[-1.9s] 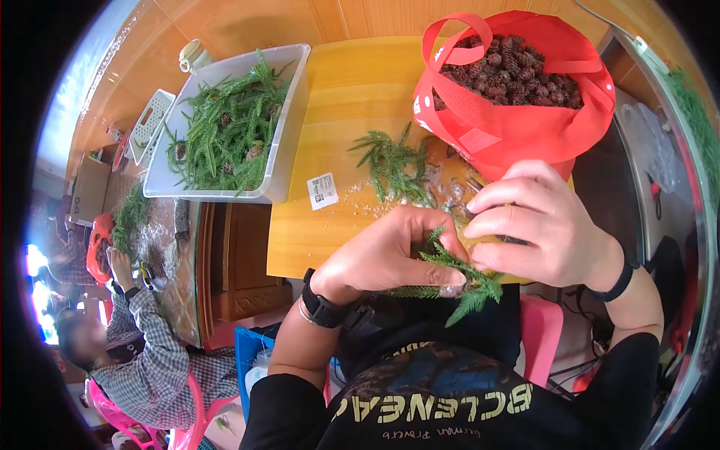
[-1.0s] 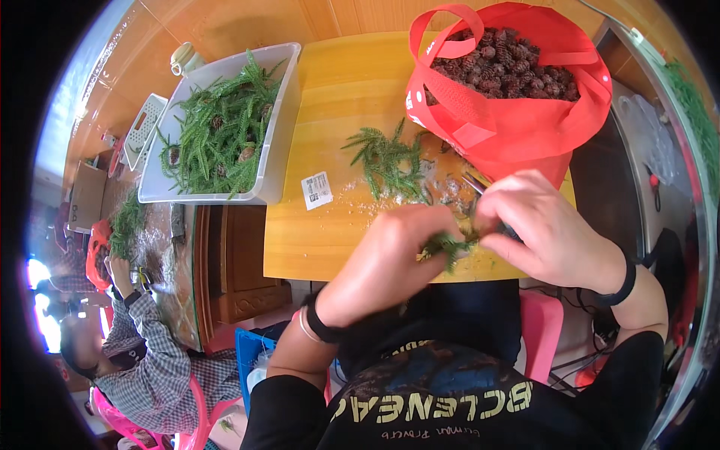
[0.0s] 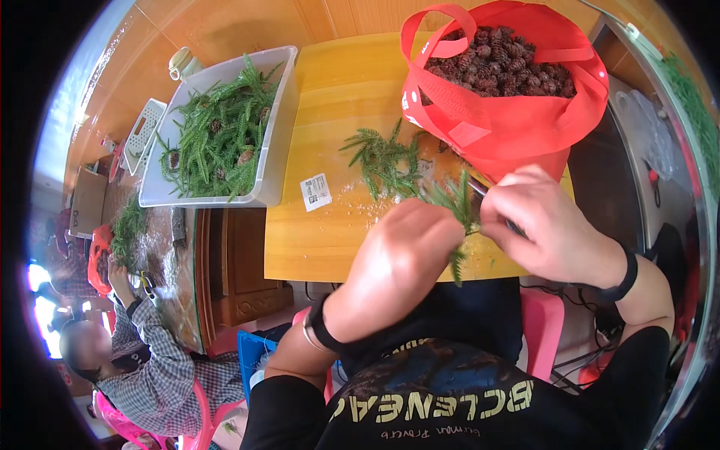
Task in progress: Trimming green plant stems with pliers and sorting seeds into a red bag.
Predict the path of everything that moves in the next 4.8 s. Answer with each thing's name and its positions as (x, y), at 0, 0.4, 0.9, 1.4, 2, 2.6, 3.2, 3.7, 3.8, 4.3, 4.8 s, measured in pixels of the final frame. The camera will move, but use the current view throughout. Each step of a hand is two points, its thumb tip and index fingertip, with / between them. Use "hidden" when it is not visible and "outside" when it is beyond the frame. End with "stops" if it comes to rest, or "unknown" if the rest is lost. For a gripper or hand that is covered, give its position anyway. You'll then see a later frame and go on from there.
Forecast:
green pine sprig bundle with a cone: (458, 219) (456, 270) (457, 268) (454, 253) (459, 275) (456, 251) (481, 250) (454, 219) (445, 215) (432, 197) (416, 200)
yellow and black needle-nose pliers: (481, 189) (481, 189) (481, 189) (481, 189) (481, 189) (481, 189) (481, 189) (510, 217) (501, 210) (527, 202) (488, 207)
left hand: (452, 253)/(449, 241) (456, 273)/(449, 256) (458, 274)/(447, 255) (448, 260)/(446, 247) (458, 280)/(450, 263) (457, 262)/(445, 245) (484, 258)/(482, 239) (458, 204)/(456, 189) (446, 197)/(444, 182) (437, 186)/(435, 175) (415, 207)/(412, 192)
right hand: (491, 236)/(495, 223) (484, 247)/(489, 228) (490, 247)/(496, 229) (496, 249)/(499, 231) (500, 251)/(493, 243) (501, 234)/(489, 202) (500, 226)/(503, 227) (516, 229)/(518, 200) (511, 230)/(515, 202) (543, 224)/(547, 209) (522, 245)/(535, 236)

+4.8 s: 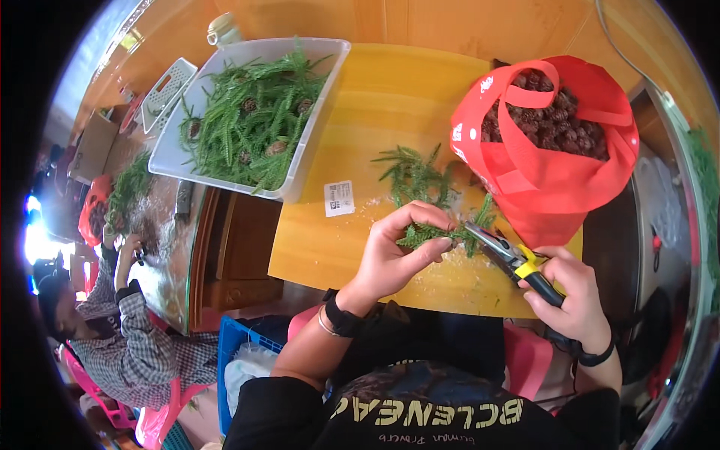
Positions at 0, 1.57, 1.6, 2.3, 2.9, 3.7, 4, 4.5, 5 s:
green pine sprig bundle with a cone: (448, 236) (466, 263) (467, 265) (481, 295) (462, 261) (463, 264) (468, 268) (475, 289) (476, 280)
yellow and black needle-nose pliers: (519, 260) (535, 294) (537, 296) (543, 326) (544, 275) (536, 278) (539, 284) stops
left hand: (446, 243)/(446, 227) (459, 275)/(461, 263) (460, 276)/(462, 264) (473, 314)/(479, 303) (457, 274)/(456, 262) (464, 271)/(461, 263) (469, 278)/(468, 269) (475, 285)/(472, 275) (475, 279)/(473, 271)
right hand: (533, 294)/(547, 289) (555, 321)/(573, 310) (557, 322)/(574, 311) (578, 327)/(550, 343) (548, 322)/(560, 300) (544, 304)/(567, 296) (549, 313)/(572, 302) (549, 316)/(574, 308) (553, 313)/(575, 308)

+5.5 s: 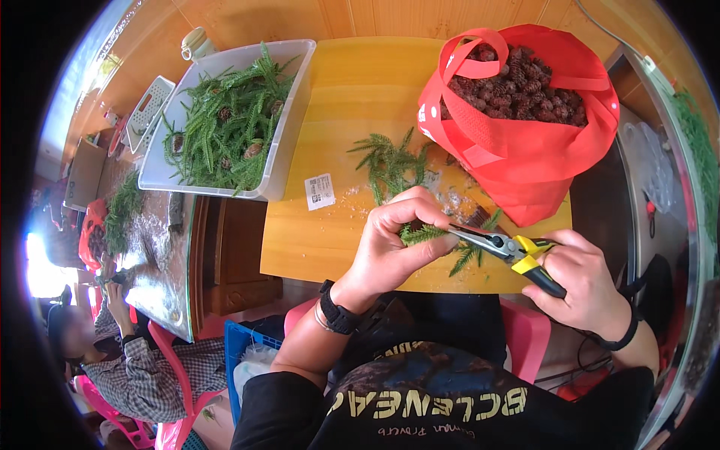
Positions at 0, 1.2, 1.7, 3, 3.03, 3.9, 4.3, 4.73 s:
green pine sprig bundle with a cone: (448, 238) (456, 274) (457, 272) (454, 238) (454, 236) (427, 224) (401, 205) (224, 109)
yellow and black needle-nose pliers: (514, 251) (519, 249) (520, 251) (486, 198) (484, 199) (526, 216) (514, 223) (517, 231)
left hand: (450, 246)/(442, 235) (452, 270)/(451, 251) (452, 266)/(447, 251) (453, 239)/(444, 208) (453, 237)/(442, 206) (424, 220)/(410, 194) (388, 200)/(379, 176) (198, 101)/(197, 98)
right hand: (530, 288)/(549, 272) (542, 270)/(560, 254) (544, 273)/(563, 257) (483, 248)/(490, 225) (481, 247)/(489, 225) (531, 254)/(537, 236) (527, 258)/(537, 246) (553, 254)/(557, 238)

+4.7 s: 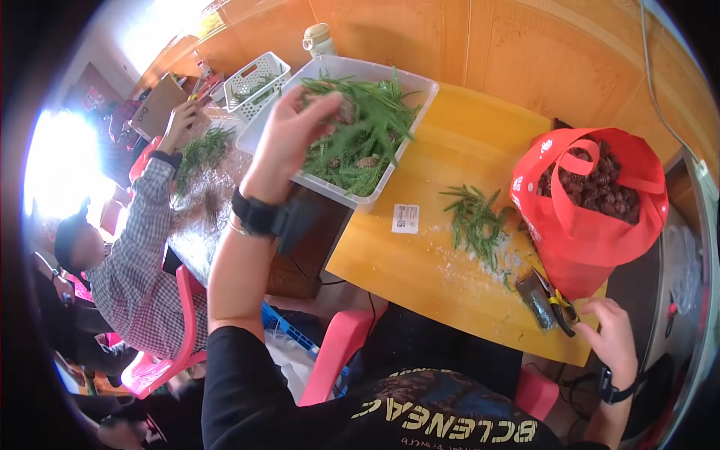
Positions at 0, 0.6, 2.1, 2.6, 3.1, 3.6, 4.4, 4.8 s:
red tote bag of pine cones: (588, 205) (588, 205) (588, 205) (588, 205) (580, 204) (583, 202) (560, 183) (567, 185)
left hand: (337, 97)/(332, 93) (312, 78)/(303, 75) (465, 219)/(466, 206) (518, 296)/(529, 279) (491, 297)/(500, 291) (485, 291)/(493, 287) (452, 262)/(460, 261) (464, 254)/(472, 253)
right hand: (581, 328)/(589, 314) (668, 255)/(669, 243) (581, 194)/(580, 183) (599, 211)/(601, 201) (545, 224)/(548, 190) (531, 231)/(533, 187) (504, 201)/(499, 173) (523, 209)/(523, 190)

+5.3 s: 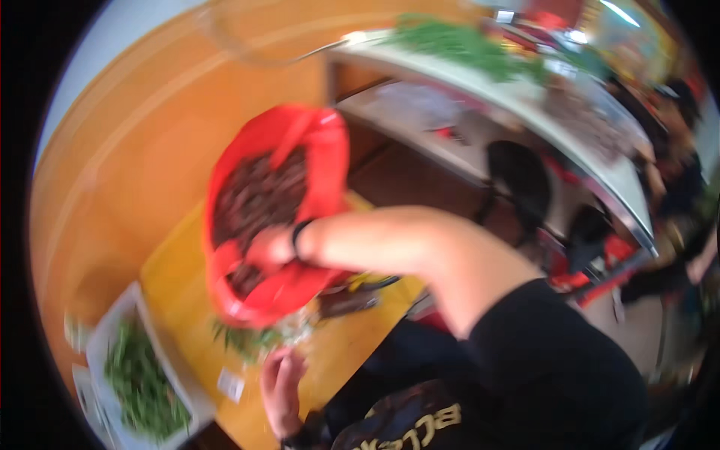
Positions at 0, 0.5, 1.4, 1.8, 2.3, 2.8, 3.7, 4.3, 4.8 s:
red tote bag of pine cones: (278, 214) (289, 206) (280, 196) (280, 196) (285, 197) (280, 202) (265, 216) stops
handful of brown pine cones: hidden (253, 214) (285, 318) (274, 325) (271, 315) stops
small brown pine cone: hidden hidden hidden hidden (319, 327) (317, 330) (301, 327) (289, 346) (286, 346)
left hand: (287, 355)/(290, 346) (303, 353)/(304, 339) (239, 309)/(260, 297) (268, 333)/(258, 319) (336, 336)/(312, 324) (325, 334)/(309, 325) (306, 335)/(299, 328) (283, 353)/(276, 333) (287, 360)/(272, 335)
right hand: (269, 266)/(261, 262) (264, 240)/(256, 219) (311, 330)/(291, 313) (299, 334)/(260, 306) (318, 287)/(319, 282) (308, 283)/(300, 280) (307, 317)/(296, 313) (308, 293)/(293, 289) (321, 315)/(293, 323)

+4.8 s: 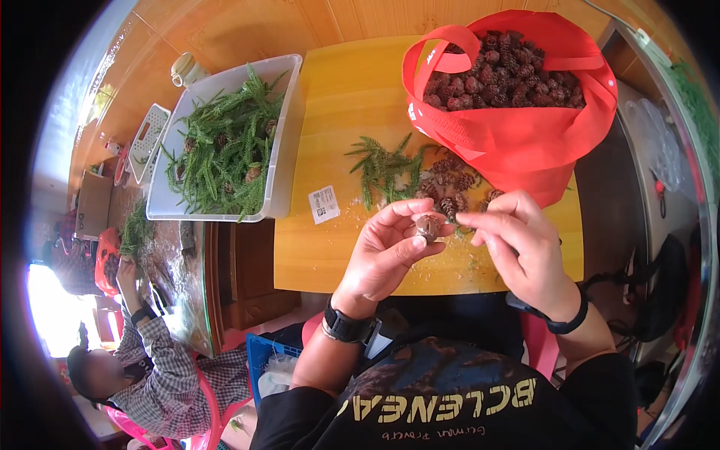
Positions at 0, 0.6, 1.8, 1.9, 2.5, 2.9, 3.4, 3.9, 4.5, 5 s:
small brown pine cone: (429, 226) (441, 243) (443, 248) (442, 249) (436, 259) (441, 270) (451, 253) stops
thin piece of wire: (454, 226) (456, 239) (459, 242) (459, 242) (463, 250) (466, 255) (469, 261) (474, 264) (470, 263) (468, 260)
left hand: (419, 240)/(423, 204) (449, 266)/(431, 224) (421, 244)/(440, 228) (420, 243)/(439, 229) (422, 247)/(441, 245) (444, 257)/(453, 256) (448, 256)/(457, 246) stops
right hand: (491, 231)/(466, 215) (469, 245)/(465, 237) (463, 249)/(472, 234) (464, 249)/(472, 234) (466, 254)/(449, 234) (473, 259)/(440, 238) (476, 241)/(460, 228) (480, 237)/(471, 228) (476, 274)/(461, 232) (485, 253)/(466, 218)

